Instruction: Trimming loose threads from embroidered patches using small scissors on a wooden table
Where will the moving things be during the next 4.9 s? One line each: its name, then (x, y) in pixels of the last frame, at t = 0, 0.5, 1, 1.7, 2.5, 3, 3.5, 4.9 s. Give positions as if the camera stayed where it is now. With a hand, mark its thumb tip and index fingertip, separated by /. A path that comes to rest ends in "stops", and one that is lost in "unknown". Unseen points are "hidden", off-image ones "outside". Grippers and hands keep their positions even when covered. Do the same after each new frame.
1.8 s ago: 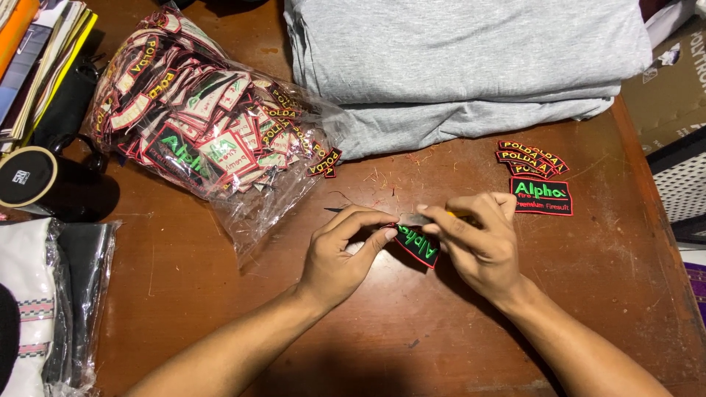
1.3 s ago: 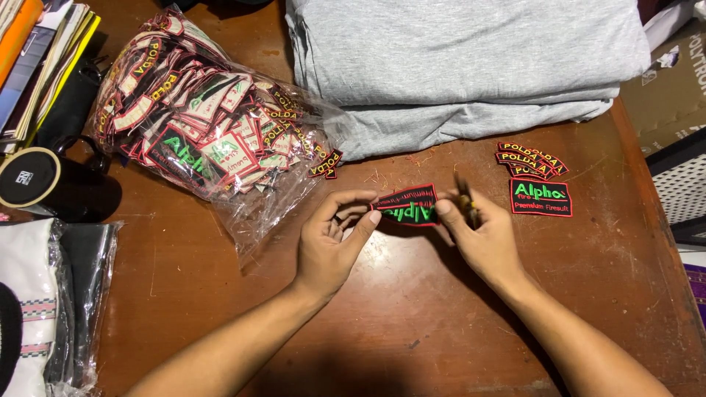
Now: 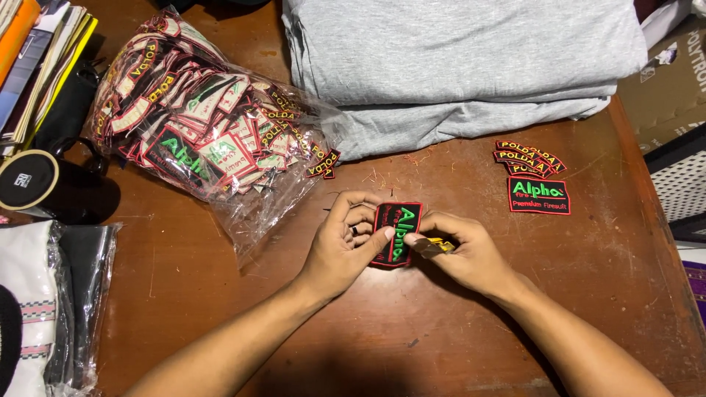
black Alpha patch with red border: (396, 234) (411, 229) (413, 219) (413, 214) (412, 216) (414, 206) stops
small yellow-handled thread snips: (435, 246) (446, 228) (428, 224) (428, 224) (424, 220) (423, 223) (421, 225) (418, 227)
left hand: (392, 232)/(379, 204) (387, 228)/(389, 222) (389, 225)/(394, 210) (390, 227)/(396, 210) (388, 226)/(396, 211) (390, 231)/(389, 222) (394, 231)/(390, 222) (380, 225)/(384, 217)
right hand: (407, 242)/(411, 243) (423, 220)/(424, 216) (424, 226)/(415, 201) (420, 226)/(413, 203) (417, 226)/(413, 201) (416, 227)/(410, 204) (411, 230)/(402, 212) (413, 231)/(403, 212)

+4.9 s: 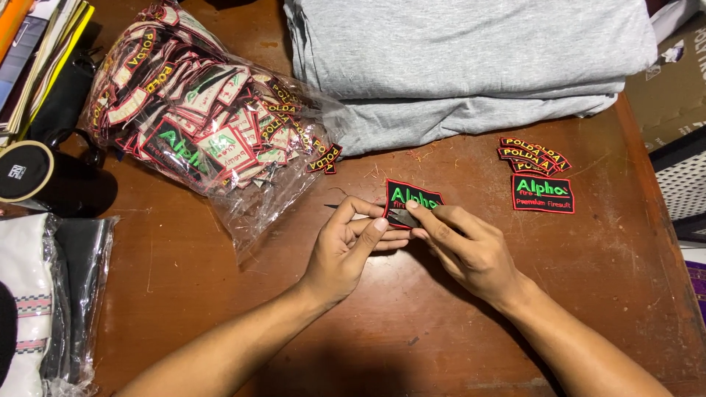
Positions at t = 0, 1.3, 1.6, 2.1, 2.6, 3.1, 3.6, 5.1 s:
black Alpha patch with red border: (415, 207) (416, 208) (417, 202) (420, 208) (412, 222) (426, 217) (411, 197) (399, 182)
small yellow-handled thread snips: (421, 225) (421, 226) (448, 201) (473, 197) (463, 210) (475, 205) (488, 194) (425, 225)
left hand: (382, 222)/(386, 214) (384, 223)/(387, 215) (380, 218)/(383, 211) (363, 210)/(383, 218) (382, 213)/(372, 189) (387, 224)/(389, 193) (381, 210)/(382, 200) (382, 213)/(376, 203)
right hand: (416, 229)/(407, 209) (419, 230)/(409, 214) (445, 203)/(443, 173) (442, 197)/(444, 203) (430, 208)/(434, 212) (442, 195)/(446, 202) (469, 192)/(470, 182) (418, 230)/(411, 207)

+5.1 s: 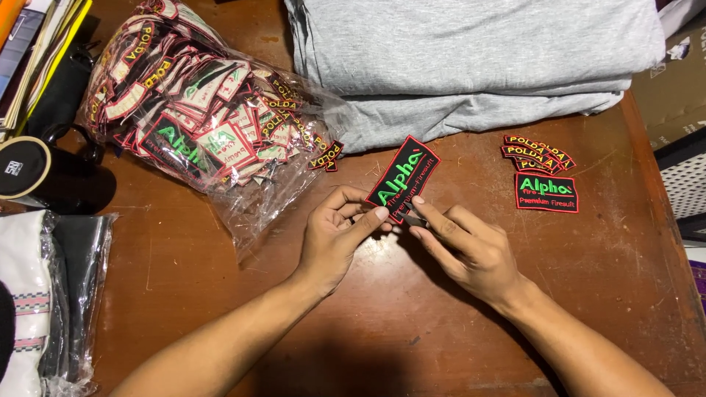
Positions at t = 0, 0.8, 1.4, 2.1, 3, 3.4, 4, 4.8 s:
black Alpha patch with red border: (402, 180) (401, 183) (409, 193) (395, 202) (386, 201) (386, 198) (389, 200) (394, 203)
small yellow-handled thread snips: (428, 224) (470, 214) (467, 202) (455, 214) (466, 217) (438, 222) (433, 218) (430, 220)
left hand: (384, 212)/(378, 202) (375, 208)/(373, 195) (361, 194)/(371, 185) (390, 220)/(383, 187) (386, 209)/(377, 192) (380, 205)/(388, 192) (392, 217)/(395, 197) (396, 223)/(397, 199)
right hand: (421, 229)/(414, 206) (442, 223)/(454, 186) (445, 196)/(444, 196) (427, 210)/(425, 204) (451, 209)/(455, 180) (428, 230)/(430, 199) (420, 228)/(420, 202) (428, 224)/(420, 210)

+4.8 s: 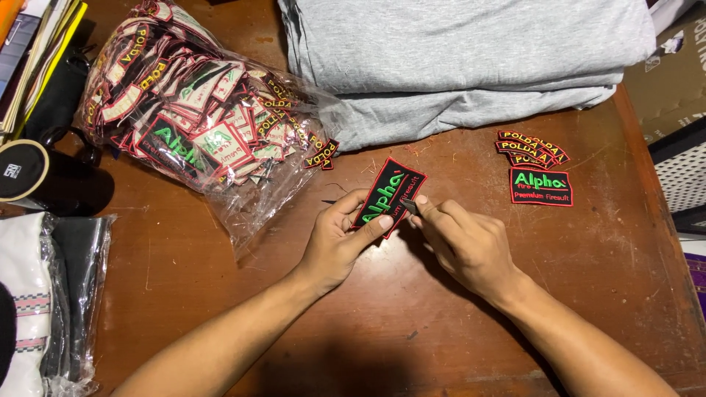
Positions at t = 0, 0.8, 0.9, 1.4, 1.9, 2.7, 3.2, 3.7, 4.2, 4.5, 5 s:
black Alpha patch with red border: (389, 198) (385, 196) (386, 195) (386, 200) (386, 207) (387, 209) (388, 210) (393, 203) (399, 205) (406, 215) (416, 204)
small yellow-handled thread snips: (425, 215) (422, 226) (423, 219) (432, 203) (429, 208) (429, 211) (428, 210) (438, 199) (457, 183) (454, 209) (466, 202)
left hand: (391, 219)/(392, 194) (389, 214)/(390, 194) (390, 212)/(389, 195) (392, 217)/(396, 218) (388, 219)/(387, 230) (388, 220)/(385, 232) (388, 221)/(383, 234) (389, 216)/(388, 228) (394, 226)/(393, 214) (401, 233)/(394, 228) (381, 209)/(385, 216)
right hand: (423, 219)/(415, 205) (416, 229)/(412, 211) (422, 223)/(419, 204) (422, 215)/(412, 193) (420, 224)/(411, 203) (418, 224)/(411, 210) (417, 223)/(410, 210) (433, 200)/(423, 192) (457, 179)/(445, 164) (427, 205)/(427, 201) (439, 193)/(442, 205)

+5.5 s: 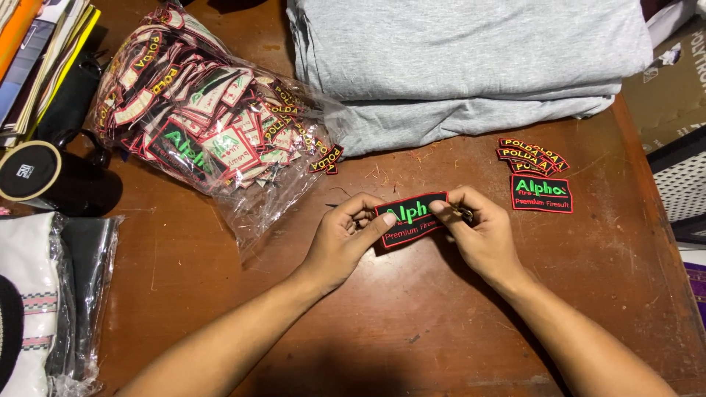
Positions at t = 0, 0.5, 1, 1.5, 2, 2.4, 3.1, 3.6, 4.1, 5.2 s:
black Alpha patch with red border: (411, 219) (398, 194) (390, 193) (391, 193) (392, 193) (389, 192) (393, 194) stops
small yellow-handled thread snips: (463, 215) (431, 204) (430, 205) (430, 205) (429, 206) (428, 206) (429, 212) (429, 211) (428, 213) (434, 210)
left hand: (388, 217)/(389, 212) (391, 214)/(392, 199) (389, 221)/(385, 200) (391, 219)/(390, 197) (392, 221)/(393, 198) (392, 219)/(393, 198) (392, 219)/(394, 202) (394, 217)/(394, 208) stops
right hand: (436, 204)/(437, 210) (426, 218)/(420, 193) (423, 217)/(416, 197) (425, 218)/(415, 198) (423, 219)/(416, 199) (430, 217)/(414, 202) (433, 220)/(415, 207) (424, 223)/(412, 203) (425, 229)/(412, 207) (430, 218)/(418, 202)

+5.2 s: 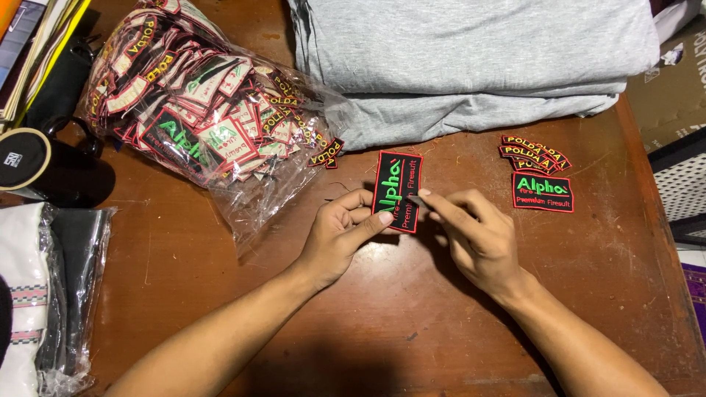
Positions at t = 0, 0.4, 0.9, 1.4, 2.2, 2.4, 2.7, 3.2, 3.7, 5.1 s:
black Alpha patch with red border: (396, 192) (404, 196) (411, 210) (399, 200) (405, 212) (408, 207) (412, 203) (409, 209) (415, 199) (387, 199)
small yellow-handled thread snips: (437, 207) (470, 184) (468, 215) (463, 216) (465, 215) (470, 213) (476, 209) (471, 214) (479, 211) (448, 238)
left hand: (393, 215)/(397, 208) (399, 221)/(402, 211) (392, 221)/(393, 209) (392, 203)/(391, 199) (391, 207)/(393, 218) (361, 185)/(382, 203) (344, 175)/(370, 184) (377, 196)/(369, 182) (369, 188)/(364, 182) (393, 212)/(393, 227)
right hand: (432, 215)/(421, 198) (472, 189)/(465, 160) (438, 203)/(438, 202) (430, 208)/(426, 203) (438, 204)/(433, 203) (439, 199)/(433, 201) (443, 196)/(438, 199) (440, 199)/(433, 200) (448, 194)/(443, 191) (404, 235)/(405, 232)

